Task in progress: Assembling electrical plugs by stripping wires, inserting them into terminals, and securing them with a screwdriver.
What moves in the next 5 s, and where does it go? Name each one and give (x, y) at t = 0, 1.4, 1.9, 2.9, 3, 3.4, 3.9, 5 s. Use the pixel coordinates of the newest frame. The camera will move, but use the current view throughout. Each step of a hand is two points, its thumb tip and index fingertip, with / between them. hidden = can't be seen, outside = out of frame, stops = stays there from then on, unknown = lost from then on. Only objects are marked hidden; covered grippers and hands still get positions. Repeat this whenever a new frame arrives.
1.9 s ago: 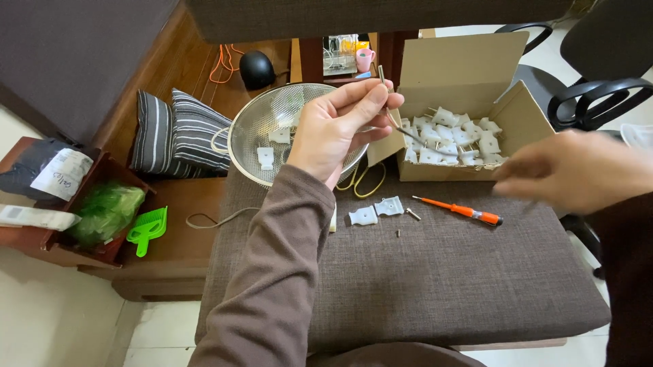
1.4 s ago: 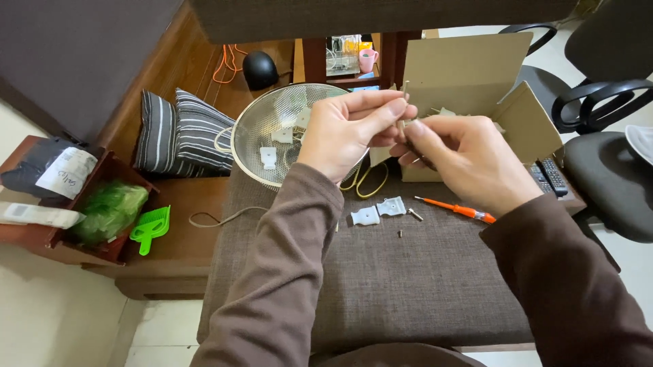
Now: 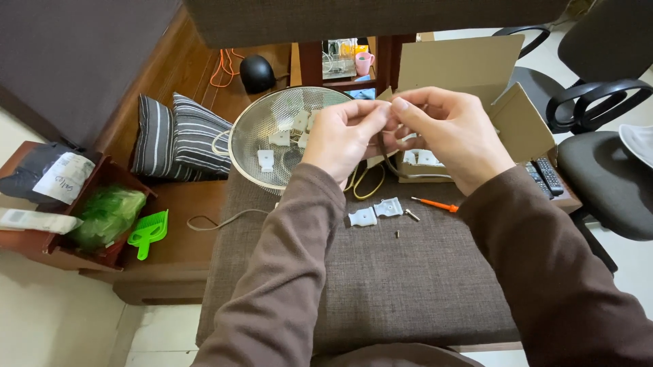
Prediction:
grey power cord: (390, 166) (389, 177) (394, 177) (394, 178) (394, 179) (394, 178) (393, 179) (386, 187)
left hand: (392, 107)/(395, 105) (394, 142)/(397, 126) (408, 138)/(410, 127) (404, 143)/(406, 128) (402, 144)/(406, 130) (391, 136)/(397, 124) (397, 140)/(400, 127) (379, 153)/(383, 139)
right hand: (392, 101)/(390, 103) (413, 119)/(413, 131) (417, 106)/(424, 137) (414, 110)/(423, 139) (414, 108)/(428, 138) (409, 123)/(407, 121) (409, 119)/(418, 143) (388, 132)/(393, 150)

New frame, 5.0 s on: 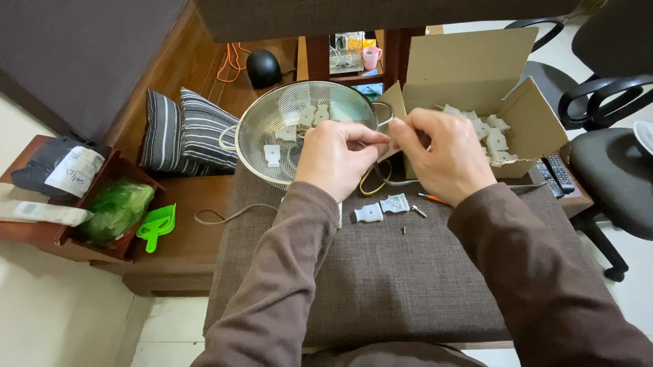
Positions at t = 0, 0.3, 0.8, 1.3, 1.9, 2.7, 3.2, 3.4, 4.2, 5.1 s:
grey power cord: (394, 182) (396, 178) (397, 178) (407, 159) (436, 183) (440, 184) (439, 174) (444, 169) (442, 188) (512, 226)
left hand: (387, 148)/(391, 133) (387, 145)/(390, 129) (394, 149)/(396, 133) (379, 133)/(374, 112) (404, 164)/(399, 144) (399, 164)/(392, 153) (400, 156)/(380, 130) (399, 148)/(382, 123) (405, 169)/(400, 167) (396, 237)/(402, 225)
right hand: (396, 126)/(401, 145) (397, 129)/(399, 131) (400, 121)/(411, 146) (406, 136)/(408, 129) (411, 169)/(403, 176) (413, 180)/(408, 186) (417, 168)/(410, 169) (419, 154)/(412, 156) (409, 188)/(402, 187) (431, 221)/(430, 214)

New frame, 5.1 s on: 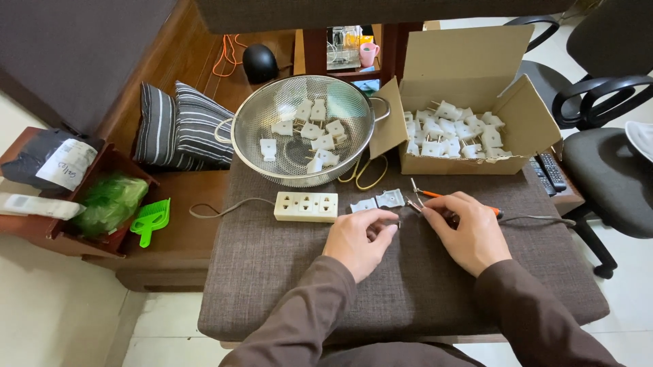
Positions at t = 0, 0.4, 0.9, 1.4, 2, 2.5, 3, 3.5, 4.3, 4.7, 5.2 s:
left hand: (391, 229)/(397, 218) (405, 230)/(407, 216) (396, 225)/(398, 220) (394, 222)/(392, 216) (388, 217)/(392, 205) (388, 218)/(392, 215) (388, 218)/(393, 213) (391, 219)/(392, 213) (389, 220)/(390, 216) (389, 220)/(391, 216) (377, 204)/(385, 202)
right hand: (426, 214)/(425, 207) (426, 214)/(427, 206) (429, 215)/(427, 206) (415, 224)/(411, 207) (415, 223)/(408, 205) (418, 222)/(412, 209) (417, 222)/(411, 209) (433, 213)/(429, 204) (420, 218)/(414, 203) (424, 219)/(418, 203) (442, 215)/(438, 202)

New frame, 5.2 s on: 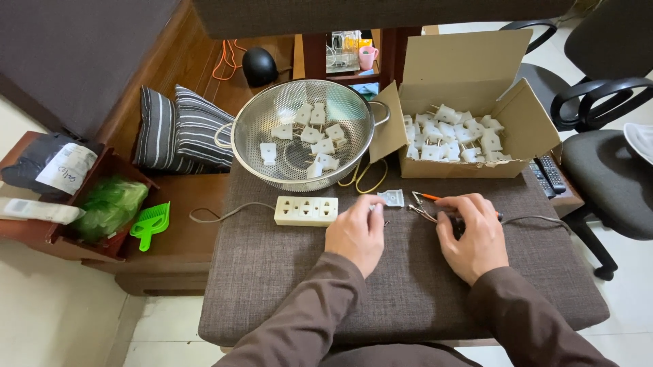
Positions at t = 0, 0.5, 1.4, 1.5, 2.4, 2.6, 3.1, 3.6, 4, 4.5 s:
grey power cord: (509, 219) (505, 219) (499, 217) (499, 218) (501, 216) (502, 216) (502, 216) (496, 217) stops
metal plug pin: (415, 209) (414, 206) (398, 215) (398, 216) (396, 215) (397, 215) (393, 217) (393, 208) stops
left hand: (378, 209)/(385, 206) (381, 214)/(386, 207) (395, 221)/(394, 218) (398, 223)/(395, 215) (393, 222)/(391, 218) (393, 221)/(390, 217) (389, 221)/(386, 218) (391, 213)/(391, 210) (398, 222)/(394, 217) (391, 213)/(393, 211)
right hand: (443, 219)/(439, 205) (422, 222)/(420, 208) (405, 218)/(408, 216) (404, 219)/(406, 216) (436, 207)/(422, 198) (438, 208)/(427, 200) (434, 213)/(423, 203) (403, 216)/(401, 211) (404, 215)/(399, 212) (401, 220)/(397, 214)

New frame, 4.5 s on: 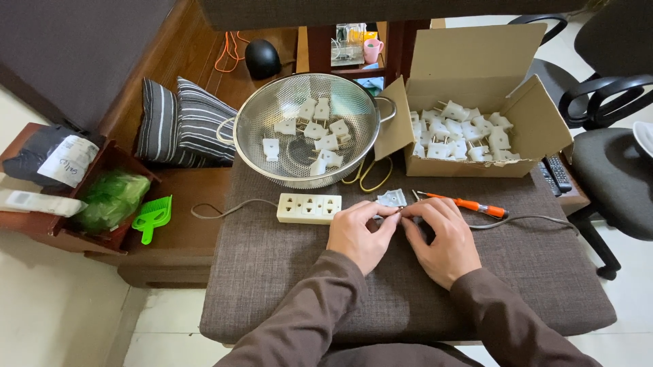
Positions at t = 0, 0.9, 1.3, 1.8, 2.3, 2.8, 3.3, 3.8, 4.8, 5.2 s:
right hand: (406, 221)/(403, 215) (404, 224)/(403, 218) (406, 223)/(404, 220) (403, 223)/(403, 223) (409, 220)/(406, 220) (412, 214)/(412, 212) (415, 216)/(416, 216) (413, 220)/(415, 217) (404, 225)/(406, 224) (402, 222)/(404, 222)

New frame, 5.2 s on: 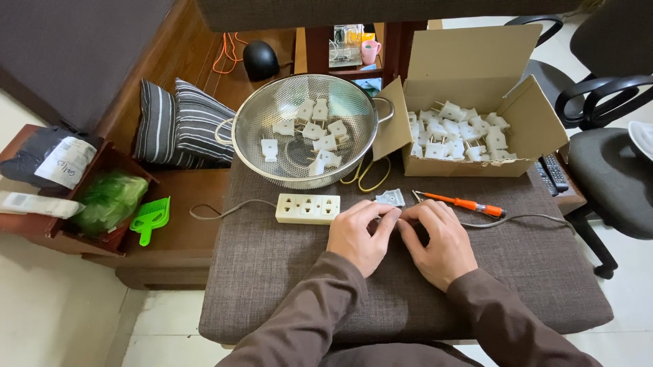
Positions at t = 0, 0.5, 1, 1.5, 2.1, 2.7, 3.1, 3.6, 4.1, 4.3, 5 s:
right hand: (400, 222)/(402, 222) (402, 224)/(401, 218) (402, 223)/(403, 217) (402, 222)/(401, 219) (401, 223)/(401, 218) (403, 222)/(401, 216) (401, 221)/(402, 219) (403, 222)/(402, 216) (401, 222)/(403, 217) (408, 216)/(404, 213) (434, 217)/(431, 206)

